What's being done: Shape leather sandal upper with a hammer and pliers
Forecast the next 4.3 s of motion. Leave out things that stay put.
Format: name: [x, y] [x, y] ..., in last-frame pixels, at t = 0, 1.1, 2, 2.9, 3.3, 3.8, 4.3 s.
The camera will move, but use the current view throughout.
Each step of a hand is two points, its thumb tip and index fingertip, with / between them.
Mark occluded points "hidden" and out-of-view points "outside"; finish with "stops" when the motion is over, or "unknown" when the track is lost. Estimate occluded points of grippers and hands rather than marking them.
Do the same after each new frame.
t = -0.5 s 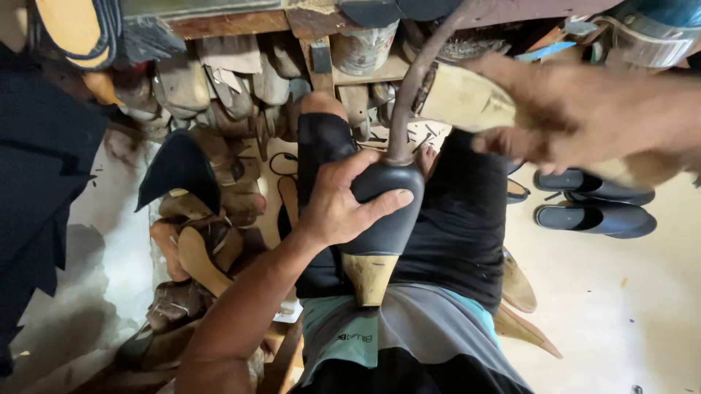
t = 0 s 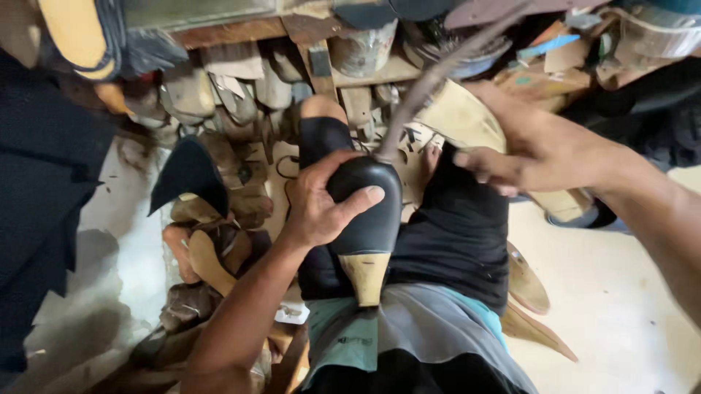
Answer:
wooden shoe last with black leather sandal upper: [365, 224] [430, 184] [438, 199] [457, 192] [395, 191] [364, 188] [351, 169]
cobbler's hammer with pale wooden handle: [473, 126] [610, 124] [571, 172] [604, 152] [510, 164] [496, 271] [529, 277]
left hand: [378, 189]/[366, 162] [470, 172]/[485, 127] [476, 188]/[487, 154] [495, 175]/[504, 141] [395, 156]/[398, 139] [353, 136]/[353, 137] [262, 138]/[282, 88]
right hand: [466, 162]/[441, 109] [576, 144]/[588, 105] [566, 202]/[585, 157] [585, 178]/[588, 129] [488, 168]/[506, 155] [480, 266]/[478, 272] [436, 207]/[406, 203]

